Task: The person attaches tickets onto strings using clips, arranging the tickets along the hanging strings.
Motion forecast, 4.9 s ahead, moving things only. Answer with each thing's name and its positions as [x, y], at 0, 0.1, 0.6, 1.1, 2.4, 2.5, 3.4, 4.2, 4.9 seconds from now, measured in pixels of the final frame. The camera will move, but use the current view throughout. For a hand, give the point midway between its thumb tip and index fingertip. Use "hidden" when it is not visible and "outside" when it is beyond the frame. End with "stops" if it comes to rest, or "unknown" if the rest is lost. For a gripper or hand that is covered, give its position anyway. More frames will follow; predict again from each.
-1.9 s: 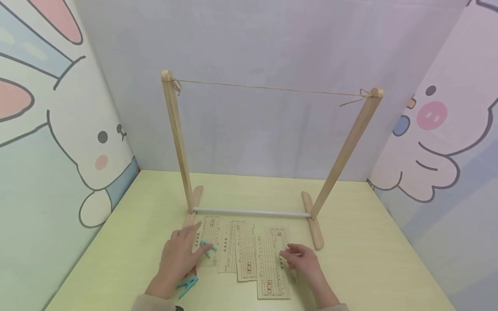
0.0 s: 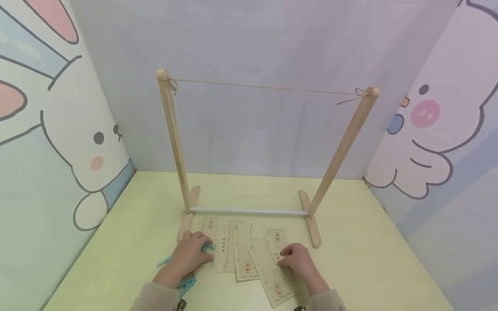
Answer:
yellow paper ticket: [271, 271] [271, 272] [272, 272] [271, 272] [271, 261] [272, 260] [274, 233] [291, 211] [307, 186]
light blue clothespin: [208, 247] [208, 247] [204, 238] [207, 233] [210, 225] [211, 224] [229, 198] [245, 177] [258, 150]
left hand: [212, 256] [212, 254] [211, 241] [213, 237] [215, 230] [215, 229] [231, 202] [244, 178] [253, 151]
right hand: [281, 264] [281, 264] [281, 264] [281, 262] [283, 253] [283, 252] [293, 233] [305, 210] [324, 185]

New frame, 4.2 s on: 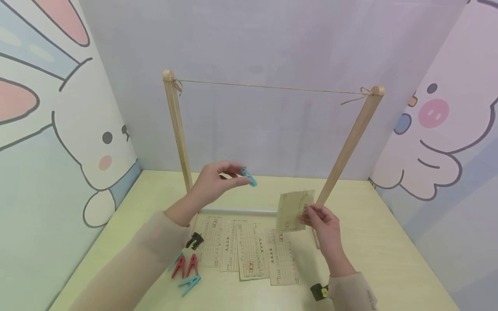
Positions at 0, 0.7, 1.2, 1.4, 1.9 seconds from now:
yellow paper ticket: [294, 211] [311, 186] [325, 165] [331, 156] [338, 143]
light blue clothespin: [248, 177] [261, 150] [273, 132] [280, 125] [302, 98]
left hand: [247, 177] [256, 151] [267, 132] [275, 124] [299, 96]
right hand: [308, 210] [328, 185] [345, 165] [351, 156] [359, 142]

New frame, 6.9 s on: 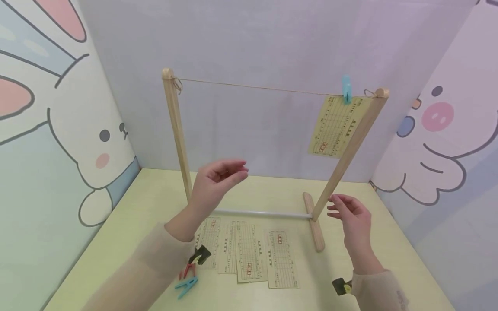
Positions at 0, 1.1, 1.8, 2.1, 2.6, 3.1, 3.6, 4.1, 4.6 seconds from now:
teal clothespin: [188, 286] [188, 286] [188, 286] [188, 286] [188, 286] [192, 281] [190, 280] [192, 275] [195, 275]
left hand: [245, 172] [217, 215] [205, 235] [199, 243] [189, 263] [192, 279] [192, 283] [194, 280] [196, 280]
right hand: [336, 198] [311, 236] [299, 251] [296, 253] [292, 258] stops

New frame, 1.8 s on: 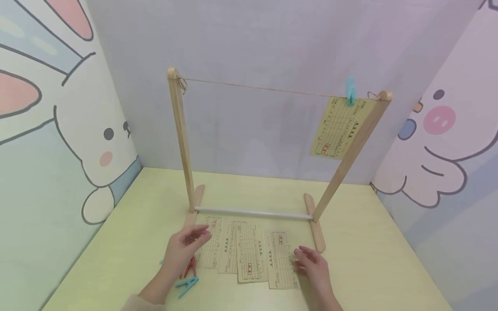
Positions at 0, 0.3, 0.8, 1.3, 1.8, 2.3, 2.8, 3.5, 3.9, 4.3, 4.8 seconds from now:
yellow paper ticket: [281, 259] [281, 259] [281, 259] [281, 259] [282, 259] [283, 260] [283, 258] [285, 251] [288, 241] [288, 236] [288, 232]
teal clothespin: [188, 284] [188, 284] [188, 284] [194, 280] [192, 278] [194, 274] [197, 273] [196, 263] [199, 253] [201, 249] [205, 237]
left hand: [208, 234] [201, 242] [191, 261] [193, 278] [194, 282] [196, 278] [198, 279] [198, 261] [199, 252] [199, 252] [203, 240]
right hand: [300, 252] [297, 254] [293, 258] [294, 258] [292, 259] [294, 259] [294, 259] [295, 254] [298, 245] [300, 239] [301, 233]

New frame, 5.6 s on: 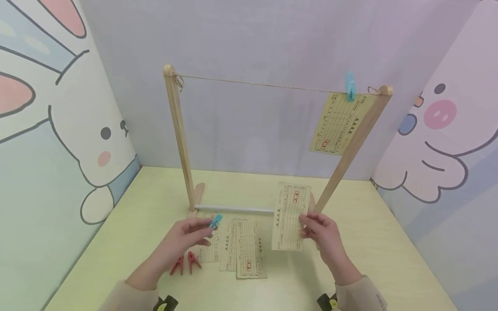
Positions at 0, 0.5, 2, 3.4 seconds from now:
yellow paper ticket: [290, 217] [293, 211] [302, 176] hidden
teal clothespin: [216, 222] [219, 207] [250, 162] hidden
left hand: [211, 229] [216, 213] [244, 164] unknown
right hand: [302, 220] [306, 214] [317, 177] unknown

